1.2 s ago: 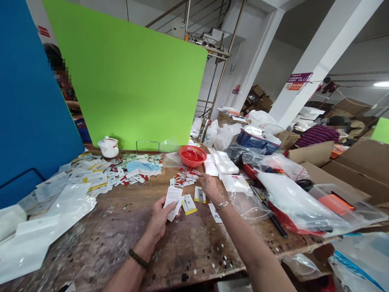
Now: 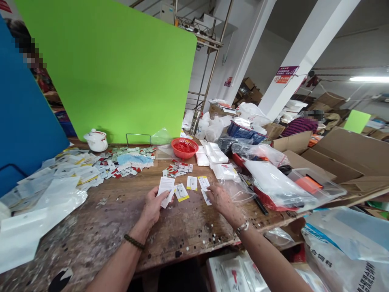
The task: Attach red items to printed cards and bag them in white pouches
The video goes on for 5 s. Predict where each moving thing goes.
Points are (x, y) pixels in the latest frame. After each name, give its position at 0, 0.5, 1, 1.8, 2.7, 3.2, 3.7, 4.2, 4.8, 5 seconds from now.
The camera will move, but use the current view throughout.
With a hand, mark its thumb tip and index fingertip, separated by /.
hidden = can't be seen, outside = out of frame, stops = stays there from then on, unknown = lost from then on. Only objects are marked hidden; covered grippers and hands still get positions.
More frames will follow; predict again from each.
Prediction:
stack of white printed cards: (166, 189) (165, 189) (165, 190) (165, 189) (163, 195) (161, 196) (159, 195) stops
yellow-edged printed card: (181, 192) (181, 192) (181, 192) (187, 184) stops
yellow-edged printed card: hidden hidden hidden hidden hidden (168, 201) (199, 201) (199, 199) (196, 201) (194, 201)
left hand: (172, 190)/(169, 187) (172, 190)/(169, 188) (171, 191)/(168, 187) (171, 191)/(168, 187) (171, 194)/(169, 189) (167, 195)/(164, 189) (165, 194)/(161, 188) stops
right hand: (208, 191)/(207, 193) (204, 179)/(204, 176) (196, 182)/(194, 181) (195, 191)/(192, 186) (169, 192)/(173, 195) (173, 189)/(178, 193) (202, 190)/(201, 188) (192, 169)/(189, 162) (199, 193)/(195, 191) (178, 190)/(177, 188)

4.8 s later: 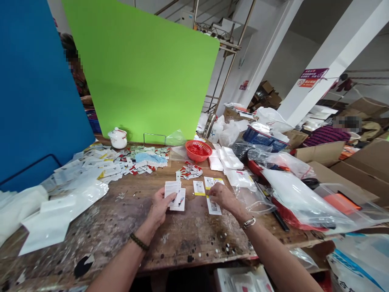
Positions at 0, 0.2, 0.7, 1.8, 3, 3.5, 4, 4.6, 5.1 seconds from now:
stack of white printed cards: (173, 194) (174, 193) (164, 189) (170, 191) (189, 207) (180, 199) (179, 198) (171, 192) (171, 192)
white printed card: hidden hidden hidden (193, 204) (198, 204) (202, 210) stops
left hand: (180, 192)/(176, 187) (180, 193)/(176, 187) (169, 187)/(165, 184) (176, 190)/(172, 186) (193, 209)/(193, 207) (187, 201)/(184, 194) (185, 199)/(183, 193) (177, 193)/(174, 188) (175, 193)/(172, 188)
right hand: (212, 198)/(209, 195) (192, 192)/(190, 189) (177, 179)/(177, 174) (197, 200)/(200, 196) (202, 196)/(203, 197) (200, 199)/(200, 199) (188, 195)/(188, 199) (194, 203)/(195, 201) (193, 173)/(191, 174)

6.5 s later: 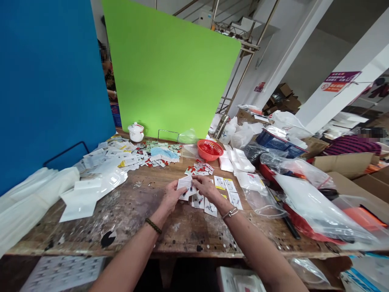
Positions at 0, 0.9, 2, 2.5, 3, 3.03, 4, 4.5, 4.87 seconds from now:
stack of white printed cards: (185, 187) (178, 183) (188, 188) (187, 188) (186, 189) (186, 189) (206, 211) (229, 227) (227, 223)
white printed card: hidden hidden (201, 188) (246, 222) stops
left hand: (189, 188)/(187, 183) (179, 182)/(176, 179) (194, 187)/(192, 182) (193, 187)/(188, 183) (190, 186)/(187, 185) (190, 186)/(187, 185) (208, 204)/(208, 204) (212, 211)/(216, 209) (215, 209)/(216, 208)
right hand: (193, 182)/(190, 182) (188, 173)/(185, 164) (199, 188)/(206, 186) (247, 220)/(246, 217) (215, 172)/(213, 170) (214, 170)/(211, 169) (210, 211)/(214, 212) (237, 227)/(237, 224) (235, 223)/(233, 224)

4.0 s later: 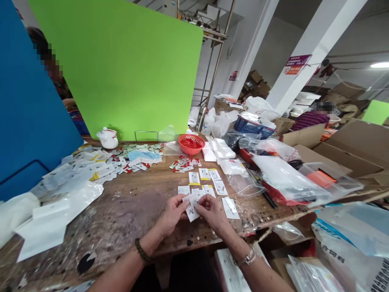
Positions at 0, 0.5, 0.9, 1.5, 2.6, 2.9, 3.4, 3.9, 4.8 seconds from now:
stack of white printed cards: (193, 206) (217, 215) (215, 212) stops
left hand: (192, 200)/(193, 199) (198, 205)/(202, 201) (201, 202)/(202, 201) (181, 198)/(184, 193) (157, 214)/(161, 211) (154, 216)/(157, 212) (65, 206)/(72, 197) (82, 191)/(80, 191) (102, 170)/(105, 172)
right hand: (196, 205)/(199, 205) (223, 214)/(223, 211) (221, 210)/(220, 212) (191, 232)/(187, 235) (171, 234)/(169, 239) (170, 241)/(169, 239) unknown

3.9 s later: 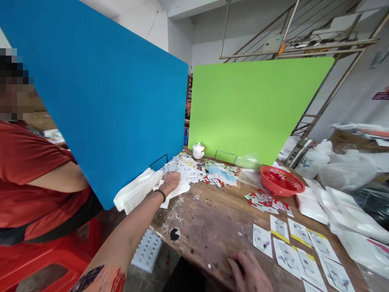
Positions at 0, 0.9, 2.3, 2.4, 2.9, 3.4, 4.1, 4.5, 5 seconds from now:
white printed card: hidden hidden (203, 163) (202, 168) (229, 195) (243, 207) (249, 212) (262, 215) (259, 216)
left hand: (181, 179)/(179, 178) (195, 170)/(196, 172) (201, 166)/(200, 166) (200, 170)/(198, 168) (228, 199)/(226, 195) (249, 212)/(243, 207) (250, 215)/(249, 212) (260, 238)/(262, 245) (216, 194)/(223, 192)
right hand: (227, 254)/(224, 257) (208, 204)/(208, 199) (224, 190)/(222, 183) (242, 192)/(239, 187) (289, 204)/(291, 202) (249, 210)/(243, 204) (251, 211)/(249, 202) (265, 215)/(264, 207) (264, 209)/(260, 204)

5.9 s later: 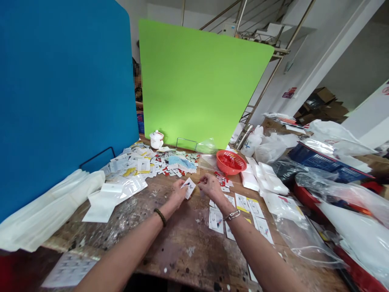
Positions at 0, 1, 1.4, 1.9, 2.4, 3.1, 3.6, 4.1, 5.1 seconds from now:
white printed card: (188, 188) (192, 197) (193, 197) stops
yellow-edged printed card: hidden hidden hidden (145, 163) (154, 161) (184, 188) (200, 183) (214, 198) (200, 197)
left hand: (192, 187)/(190, 186) (190, 190)/(193, 190) (147, 165)/(147, 158) (147, 158)/(143, 153) (152, 155)/(154, 155) (185, 188)/(183, 185) (188, 190)/(184, 190) unknown
right hand: (202, 185)/(199, 182) (198, 192)/(196, 192) (198, 195)/(196, 193) (211, 180)/(206, 178) (198, 172)/(196, 175) (185, 189)/(191, 192) (200, 184)/(203, 186) (216, 198)/(219, 191) unknown

